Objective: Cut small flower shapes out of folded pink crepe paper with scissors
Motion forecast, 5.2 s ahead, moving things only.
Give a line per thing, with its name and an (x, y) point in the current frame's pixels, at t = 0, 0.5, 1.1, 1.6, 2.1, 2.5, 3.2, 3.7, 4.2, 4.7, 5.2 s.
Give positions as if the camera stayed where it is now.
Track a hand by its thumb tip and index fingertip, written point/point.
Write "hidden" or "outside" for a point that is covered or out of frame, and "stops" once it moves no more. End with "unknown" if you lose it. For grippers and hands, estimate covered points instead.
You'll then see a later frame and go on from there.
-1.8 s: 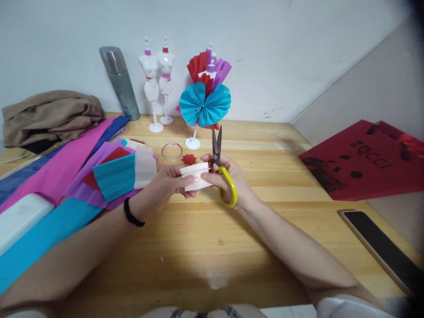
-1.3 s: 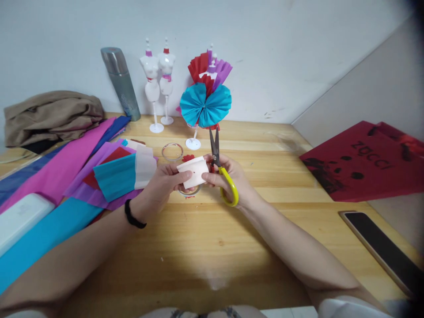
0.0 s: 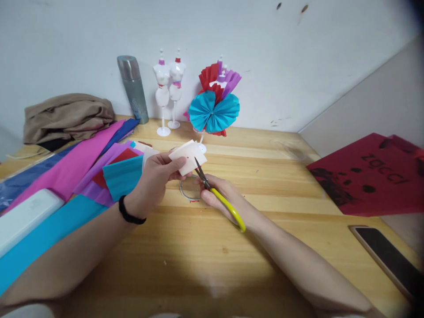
left hand: (196, 161)/(191, 165) (191, 158)/(189, 163) (190, 159)/(188, 163) (189, 159)/(188, 163) (187, 159)/(188, 164) (188, 159)/(188, 163) (188, 159)/(187, 162) (189, 159)/(188, 162) (190, 158)/(188, 161) (189, 157)/(186, 164) (192, 161)/(189, 165)
right hand: (198, 193)/(194, 188) (192, 191)/(193, 192) (192, 190)/(195, 195) (192, 191)/(196, 197) stops

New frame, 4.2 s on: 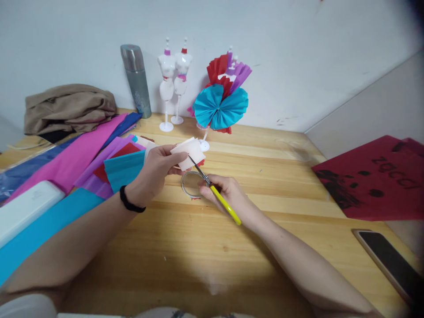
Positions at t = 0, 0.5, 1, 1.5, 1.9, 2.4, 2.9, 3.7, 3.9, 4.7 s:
left hand: (194, 154)/(192, 158) (193, 153)/(189, 160) (196, 157)/(193, 161) (197, 162)/(192, 164) (196, 162)/(192, 165) (195, 162)/(193, 165) (193, 156)/(190, 162) (196, 163)/(191, 166) stops

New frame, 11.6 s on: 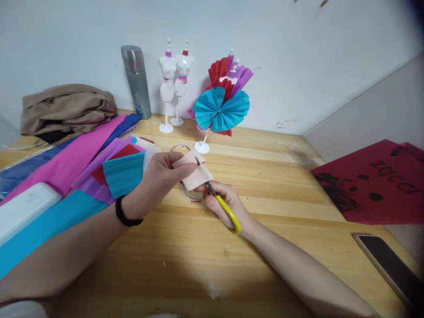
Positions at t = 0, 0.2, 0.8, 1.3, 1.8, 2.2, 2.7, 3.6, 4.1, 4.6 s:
folded pale pink crepe paper: (193, 169) (195, 170) (196, 171) (196, 170) (194, 170) (192, 169) (193, 171) (193, 172) (194, 172) (188, 161)
scissors with yellow and red handles: (213, 193) (214, 193) (214, 194) (215, 194) (215, 194) (214, 194) (214, 193) (214, 193) (214, 193) (223, 188)
left hand: (201, 168)/(195, 173) (202, 167)/(196, 174) (202, 166)/(197, 174) (203, 169)/(197, 172) (203, 167)/(199, 169) (202, 161)/(199, 167) (203, 165)/(199, 171) (203, 168)/(197, 175) (203, 167)/(198, 173) (197, 159)/(194, 162)
right hand: (201, 199)/(196, 196) (203, 197)/(198, 200) (204, 198)/(202, 202) (206, 198)/(200, 201) (204, 198)/(199, 199) (202, 198)/(198, 198) (204, 197)/(197, 199) (207, 198)/(199, 202) (206, 198)/(198, 200) (215, 187)/(205, 186)

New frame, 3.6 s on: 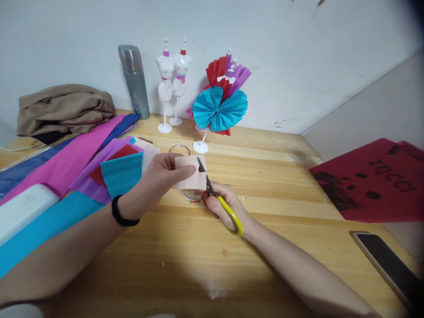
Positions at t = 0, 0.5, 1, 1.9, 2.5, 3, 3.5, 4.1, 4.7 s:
folded pale pink crepe paper: (191, 172) (192, 172) (186, 161) (204, 190) (206, 183) (201, 181) (194, 171) (183, 158) (184, 161)
scissors with yellow and red handles: (213, 193) (213, 192) (222, 188) (234, 178) (240, 175) (237, 175) (233, 185) (213, 194) (211, 194)
left hand: (201, 168)/(195, 175) (201, 167)/(196, 173) (195, 159)/(192, 162) (215, 192)/(210, 196) (214, 179)/(211, 185) (213, 180)/(208, 184) (205, 170)/(198, 175) (192, 153)/(188, 162) (194, 157)/(190, 167)
right hand: (205, 198)/(198, 202) (204, 198)/(197, 200) (213, 187)/(204, 186) (208, 187)/(212, 172) (214, 180)/(217, 169) (210, 185)/(215, 167) (209, 193)/(207, 179) (212, 198)/(201, 210) (209, 197)/(198, 204)

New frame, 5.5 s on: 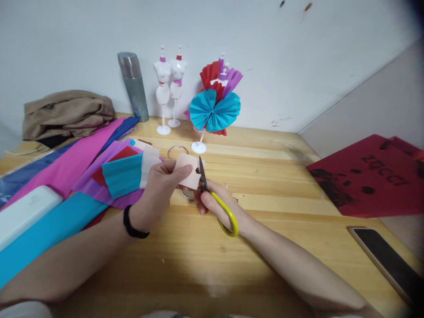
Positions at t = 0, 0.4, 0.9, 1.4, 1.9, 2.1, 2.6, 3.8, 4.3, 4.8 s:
left hand: (197, 167)/(194, 175) (198, 169)/(193, 181) (200, 169)/(195, 182) (200, 170)/(194, 183) (199, 171)/(194, 184) (198, 170)/(194, 184) (199, 170)/(194, 183) (199, 169)/(194, 184) (199, 168)/(195, 179) (200, 169)/(196, 177)

